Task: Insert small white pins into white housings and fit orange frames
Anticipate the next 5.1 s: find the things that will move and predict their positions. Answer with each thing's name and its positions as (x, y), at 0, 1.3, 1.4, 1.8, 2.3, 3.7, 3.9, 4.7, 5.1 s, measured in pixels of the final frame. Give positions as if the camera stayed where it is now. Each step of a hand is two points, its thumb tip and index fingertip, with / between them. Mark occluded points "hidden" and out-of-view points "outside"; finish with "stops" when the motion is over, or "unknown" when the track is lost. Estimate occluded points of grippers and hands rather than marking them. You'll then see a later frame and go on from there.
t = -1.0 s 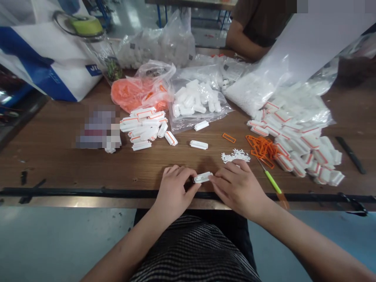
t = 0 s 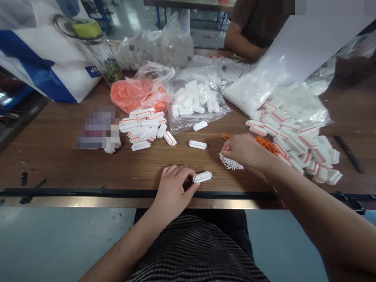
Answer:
green-handled pick tool: (268, 179) (268, 179) (268, 179) (268, 179) (268, 179) (268, 179) (273, 189) (232, 172) (229, 176)
right hand: (225, 150)/(225, 155) (213, 175)/(214, 181) (215, 174)/(214, 179) (211, 180)/(207, 181) (209, 181)/(206, 178) (273, 176)/(259, 178) (269, 180)/(265, 185) (214, 158)/(213, 179) (211, 163)/(211, 184)

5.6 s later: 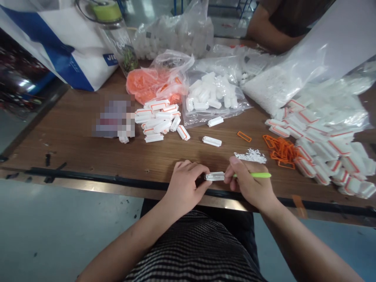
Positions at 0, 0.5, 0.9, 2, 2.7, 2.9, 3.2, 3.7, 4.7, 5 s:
right hand: (230, 158)/(226, 179) (230, 157)/(227, 180) (228, 158)/(224, 179) (227, 163)/(223, 183) (231, 163)/(224, 184) (232, 161)/(224, 182) (232, 161)/(224, 182) (237, 157)/(230, 179) (236, 160)/(228, 181) (237, 161)/(229, 182)

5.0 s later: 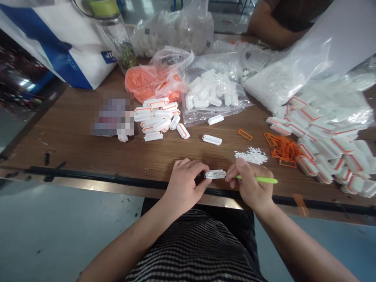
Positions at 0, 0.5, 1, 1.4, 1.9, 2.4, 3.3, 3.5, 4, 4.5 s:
green-handled pick tool: (258, 179) (254, 178) (256, 180) (252, 181) (259, 180) (254, 177) (252, 172) (257, 175) (256, 174) (257, 178)

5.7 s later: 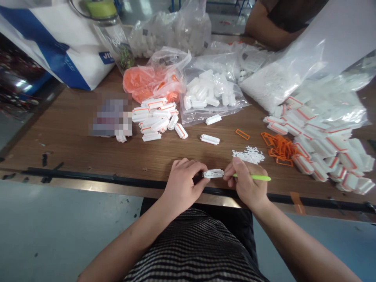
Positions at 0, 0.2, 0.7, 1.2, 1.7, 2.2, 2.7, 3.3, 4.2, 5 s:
green-handled pick tool: (253, 177) (252, 176) (255, 175) (258, 174) (253, 173) (252, 175) (251, 175) (256, 171) (250, 173) (260, 171)
right hand: (236, 158)/(227, 178) (235, 157)/(227, 179) (236, 156)/(228, 177) (241, 155)/(231, 177) (236, 155)/(228, 177) (235, 157)/(228, 178) (233, 157)/(227, 178) (239, 153)/(231, 175) (232, 155)/(228, 176) (241, 152)/(234, 174)

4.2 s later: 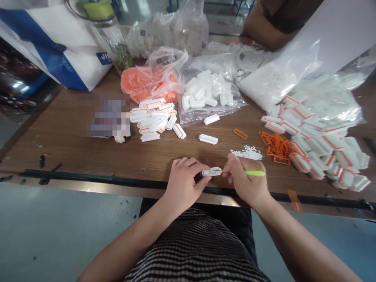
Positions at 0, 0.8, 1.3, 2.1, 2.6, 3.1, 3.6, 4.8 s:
green-handled pick tool: (247, 172) (257, 170) (254, 170) (252, 167) (252, 171) (251, 169) (251, 169) (253, 174)
right hand: (230, 155)/(225, 176) (238, 151)/(232, 174) (235, 152)/(229, 175) (232, 152)/(229, 173) (233, 153)/(228, 175) (232, 153)/(226, 174) (232, 152)/(226, 174) (234, 157)/(226, 179)

